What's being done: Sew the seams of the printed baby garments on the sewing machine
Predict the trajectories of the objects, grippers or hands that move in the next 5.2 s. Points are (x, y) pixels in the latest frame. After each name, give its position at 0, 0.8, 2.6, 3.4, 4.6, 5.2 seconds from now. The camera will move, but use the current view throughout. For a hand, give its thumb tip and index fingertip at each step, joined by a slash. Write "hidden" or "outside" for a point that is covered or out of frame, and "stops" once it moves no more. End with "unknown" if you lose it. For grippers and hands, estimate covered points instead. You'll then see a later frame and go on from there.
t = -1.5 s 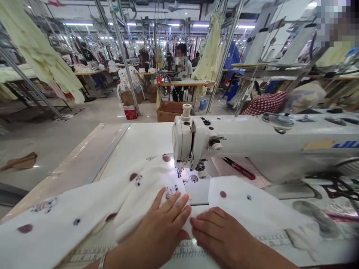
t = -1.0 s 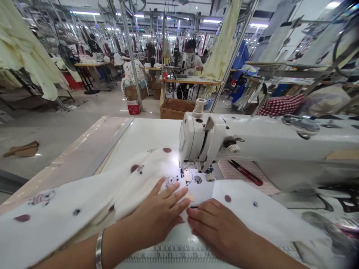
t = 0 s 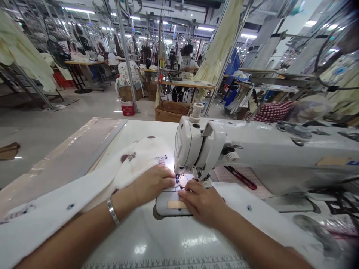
white printed baby garment: (121, 173) (103, 231) outside outside (94, 218) (108, 216)
left hand: (172, 180)/(176, 186) (166, 258)/(167, 253) (148, 196)/(146, 202) (159, 181)/(161, 185) (176, 230)/(178, 195) (171, 208)/(178, 207)
right hand: (185, 195)/(179, 192) outside/(164, 262) unknown

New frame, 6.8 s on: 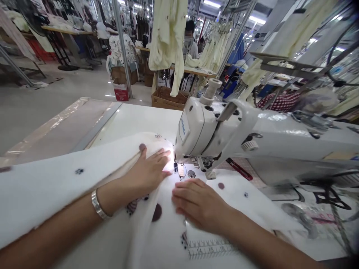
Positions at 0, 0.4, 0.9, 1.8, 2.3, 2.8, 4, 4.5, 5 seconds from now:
white printed baby garment: (109, 172) (90, 164) (83, 180) (86, 177) (97, 170) (101, 172) (105, 168) (107, 166) (104, 169)
left hand: (169, 168)/(169, 163) (162, 158)/(164, 155) (154, 201)/(152, 207) (159, 182)/(164, 177) (167, 158)/(167, 147) (164, 199)/(165, 195) (169, 187)/(171, 181) (170, 180)/(171, 179) (169, 170)/(167, 168)
right hand: (177, 205)/(172, 200) (176, 198)/(170, 196) (164, 221)/(158, 211) (170, 214)/(171, 217) (180, 203)/(180, 208) (182, 203)/(176, 205) (184, 191)/(178, 186) (188, 186)/(180, 184) (178, 201)/(175, 198)

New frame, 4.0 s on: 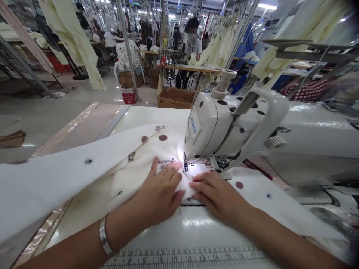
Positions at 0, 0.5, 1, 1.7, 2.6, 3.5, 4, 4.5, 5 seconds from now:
white printed baby garment: (118, 168) (119, 166) (117, 169) (119, 167) (119, 161) (121, 165) (118, 170) stops
left hand: (181, 187)/(182, 181) (181, 180)/(183, 179) (180, 170)/(178, 168) (182, 174)/(183, 167) (185, 171)/(184, 172) (176, 158)/(180, 158) (182, 179)/(184, 176) (188, 179)/(184, 160) (190, 181)/(184, 162)
right hand: (197, 192)/(190, 187) (201, 187)/(193, 184) (191, 202)/(188, 199) (191, 193)/(186, 190) (192, 196)/(186, 196) (195, 193)/(190, 188) (193, 194)/(191, 189) (191, 191)/(188, 189) (191, 192)/(188, 193)

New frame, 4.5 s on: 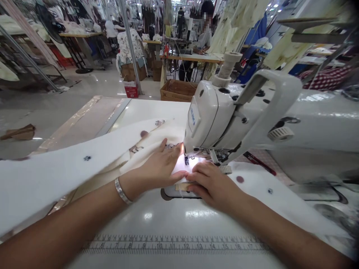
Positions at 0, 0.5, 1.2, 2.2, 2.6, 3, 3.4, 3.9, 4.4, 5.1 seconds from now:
white printed baby garment: (118, 161) (116, 160) (120, 159) (120, 159) (119, 159) (120, 160) (120, 159) (120, 157) (123, 155) (125, 154)
red thread snips: (260, 164) (260, 164) (260, 164) (260, 164) (260, 164) (260, 164) (260, 164) (260, 164) (260, 164) (198, 171)
left hand: (187, 172)/(184, 154) (189, 174)/(184, 156) (183, 174)/(186, 177) (183, 174)/(187, 173) (185, 182)/(185, 182) (182, 178)/(183, 182) (182, 181)/(184, 184) (182, 174)/(185, 181) (179, 167)/(177, 172) (180, 169)/(179, 174)
right hand: (190, 184)/(187, 182) (189, 185)/(187, 186) (190, 185)/(188, 186) (190, 185)/(186, 185) (206, 160)/(200, 165) (208, 156)/(200, 161) (197, 177)/(194, 177) (229, 169)/(217, 170) (257, 164)/(243, 159) (207, 177)/(197, 173)

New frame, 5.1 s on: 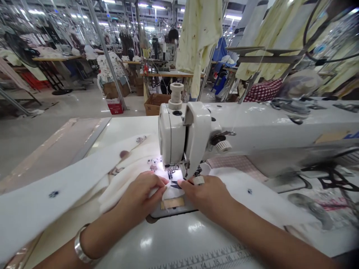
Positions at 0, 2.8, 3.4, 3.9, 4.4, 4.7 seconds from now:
white printed baby garment: (101, 181) (111, 177) (112, 177) (104, 180) (99, 181) (99, 182)
red thread snips: (182, 185) hidden hidden (211, 174) (222, 180) (222, 180)
left hand: (163, 185)/(162, 191) (163, 180)/(160, 185) (162, 179)/(159, 185) (169, 193)/(171, 197) stops

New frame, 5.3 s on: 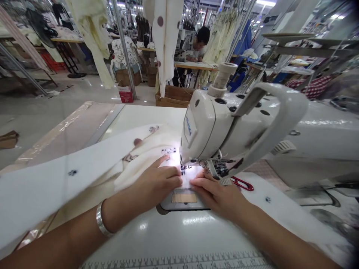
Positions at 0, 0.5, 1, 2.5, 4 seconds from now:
white printed baby garment: (112, 168) (114, 168) (112, 166) (8, 263) outside
left hand: (175, 180)/(178, 189) (177, 176)/(180, 181) (176, 170)/(178, 175) (143, 200)/(143, 171) outside
right hand: (197, 185)/(190, 186) (196, 183)/(191, 183) (197, 176)/(189, 175) outside outside/(267, 245)

